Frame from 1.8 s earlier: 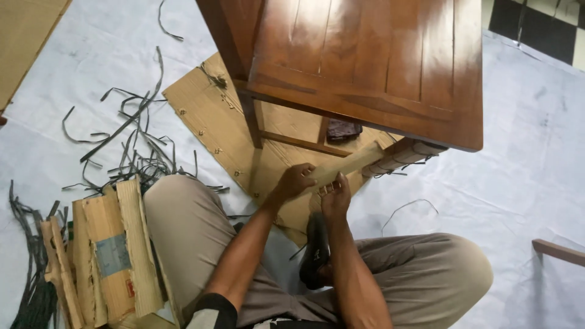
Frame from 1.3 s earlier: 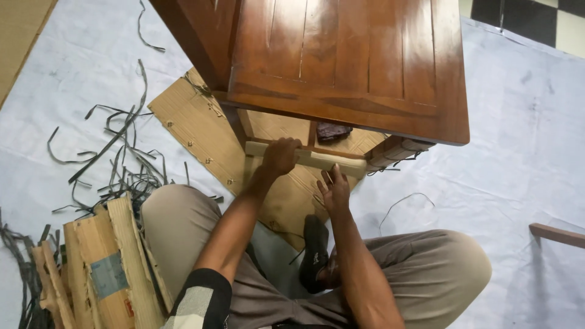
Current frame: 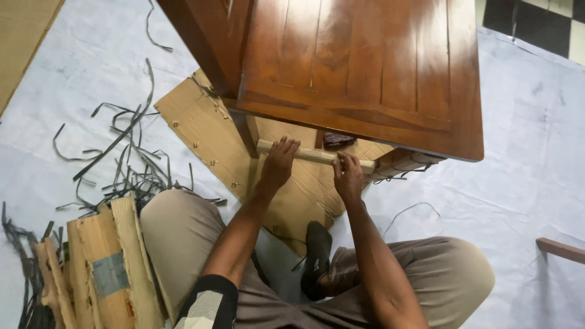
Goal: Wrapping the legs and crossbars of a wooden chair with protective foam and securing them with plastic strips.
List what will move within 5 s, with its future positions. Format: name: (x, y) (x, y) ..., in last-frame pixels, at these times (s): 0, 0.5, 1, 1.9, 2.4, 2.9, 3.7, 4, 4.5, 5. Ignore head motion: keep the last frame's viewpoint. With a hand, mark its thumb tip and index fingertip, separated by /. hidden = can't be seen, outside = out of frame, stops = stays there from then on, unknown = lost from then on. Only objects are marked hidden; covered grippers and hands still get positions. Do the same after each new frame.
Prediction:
black tying strip: (191, 175) (191, 175) (191, 175) (214, 181) (288, 170) (321, 181) (345, 179) (348, 172) (348, 174) (352, 170)
left hand: (293, 156)/(300, 142) (261, 178)/(261, 172) (214, 200)/(206, 195) (214, 186)/(212, 184) (289, 179)/(287, 182) (320, 195)/(320, 193) (343, 172)/(350, 159) (347, 164)/(347, 160) (352, 159)/(348, 159) (357, 158)/(351, 160)
right hand: (334, 161)/(337, 153) (298, 161)/(298, 157) (263, 207)/(263, 201) (266, 207)/(266, 204) (294, 170)/(291, 168) (325, 179)/(327, 179) (352, 175)/(353, 176) (349, 173)/(353, 172) (337, 181)/(341, 180) (350, 176)/(347, 182)

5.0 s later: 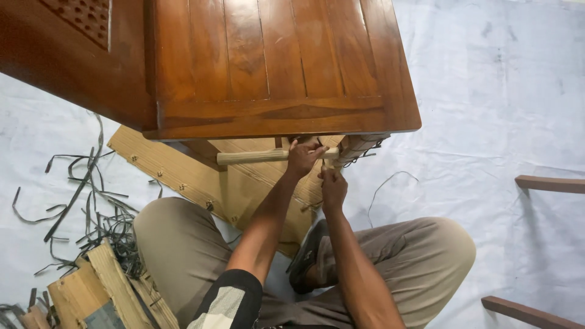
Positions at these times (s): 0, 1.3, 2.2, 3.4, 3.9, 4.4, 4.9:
black tying strip: (324, 161) (329, 149) (327, 157) (326, 167) (324, 166) (326, 157) (330, 151)
left hand: (325, 148)/(322, 151) (325, 162)/(328, 152) (329, 150)/(326, 150) (324, 162)/(327, 157) stops
right hand: (325, 167)/(323, 173) (348, 156)/(337, 149) (320, 163)/(321, 165) (327, 159)/(327, 169) (325, 170)/(321, 169) (327, 160)/(326, 157) (329, 159)/(331, 160)

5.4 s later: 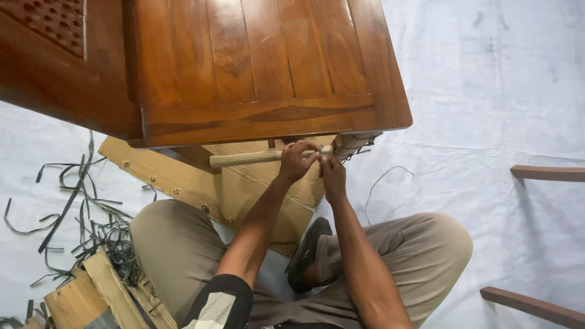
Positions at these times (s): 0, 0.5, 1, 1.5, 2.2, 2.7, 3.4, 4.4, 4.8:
left hand: (319, 154)/(318, 151) (320, 154)/(315, 152) (316, 142)/(312, 141) (312, 140)/(311, 141) (319, 146)/(315, 145) (313, 154)/(318, 147) (316, 155)/(317, 152) (315, 156)/(315, 153) (316, 158)/(319, 155)
right hand: (323, 157)/(319, 164) (322, 155)/(320, 155) (326, 162)/(327, 163) (328, 164)/(326, 166) (322, 157)/(322, 149) (319, 151)/(320, 151) (321, 155)/(335, 145) (319, 162)/(319, 158) (319, 159)/(318, 154)

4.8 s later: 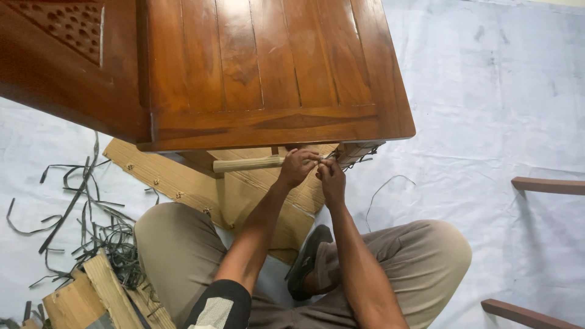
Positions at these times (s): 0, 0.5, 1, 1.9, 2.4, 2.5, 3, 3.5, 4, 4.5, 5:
black tying strip: hidden hidden hidden hidden hidden hidden (202, 230) (225, 220) (238, 202) (273, 195) (294, 187)
left hand: (317, 163)/(321, 160) (314, 158)/(316, 158) (314, 157)/(314, 155) (269, 198)/(272, 189) (217, 234)/(211, 229) (210, 243)/(203, 238) (204, 235)/(203, 233) (210, 214)/(208, 212) (231, 197)/(224, 191) (264, 184)/(256, 179) (286, 173)/(278, 164)
right hand: (320, 164)/(320, 160) (319, 169)/(322, 167) (321, 177)/(323, 178) (281, 204)/(284, 205) (258, 226)/(261, 224) (255, 229)/(257, 227) (253, 232)/(256, 228) (246, 219)/(250, 216) (236, 204)/(236, 208) (283, 196)/(280, 202) (301, 191)/(300, 195)

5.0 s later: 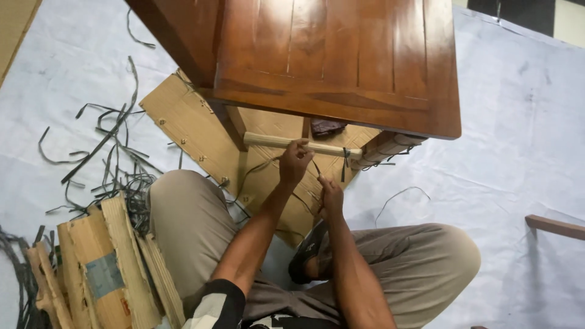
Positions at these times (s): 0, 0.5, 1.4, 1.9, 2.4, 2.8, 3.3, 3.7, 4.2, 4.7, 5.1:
black tying strip: (317, 170) (326, 162) (317, 161) (315, 160) (318, 148) (319, 141) (321, 139) (321, 144) (318, 151) (322, 150) (324, 149)
left hand: (314, 154)/(308, 144) (315, 148)/(317, 143) (321, 147)/(320, 144) (319, 143)/(315, 142) (319, 146)/(316, 145) (320, 150)/(319, 145) (319, 149)/(318, 145) (318, 151)/(319, 142) (324, 149)/(318, 145) (324, 151)/(321, 147) (323, 155)/(322, 148)
right hand: (322, 176)/(320, 180) (331, 167)/(327, 168) (315, 163)/(319, 154) (315, 166)/(313, 169) (323, 143)/(320, 149) (323, 138)/(321, 139) (345, 132)/(325, 137) (321, 157)/(326, 150) (317, 159)/(316, 158) stops

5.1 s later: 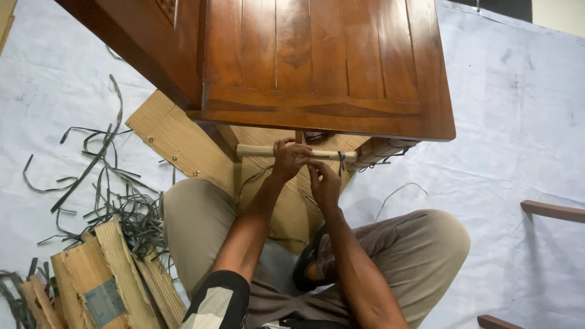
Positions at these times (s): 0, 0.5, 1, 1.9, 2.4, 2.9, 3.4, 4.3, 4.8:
left hand: (315, 162)/(313, 155) (315, 158)/(314, 155) (314, 156)/(313, 152) (310, 149)/(308, 151) (302, 139)/(301, 141) (306, 140)/(304, 141) (311, 150)/(310, 151) (311, 156)/(312, 154) (309, 156)/(312, 151)
right hand: (311, 167)/(308, 164) (317, 160)/(319, 159) (315, 162)/(314, 160) (315, 159)/(315, 156) (315, 167)/(315, 169) (311, 168)/(310, 168) (310, 158)/(310, 152) (314, 157)/(314, 155) (311, 159)/(311, 157)

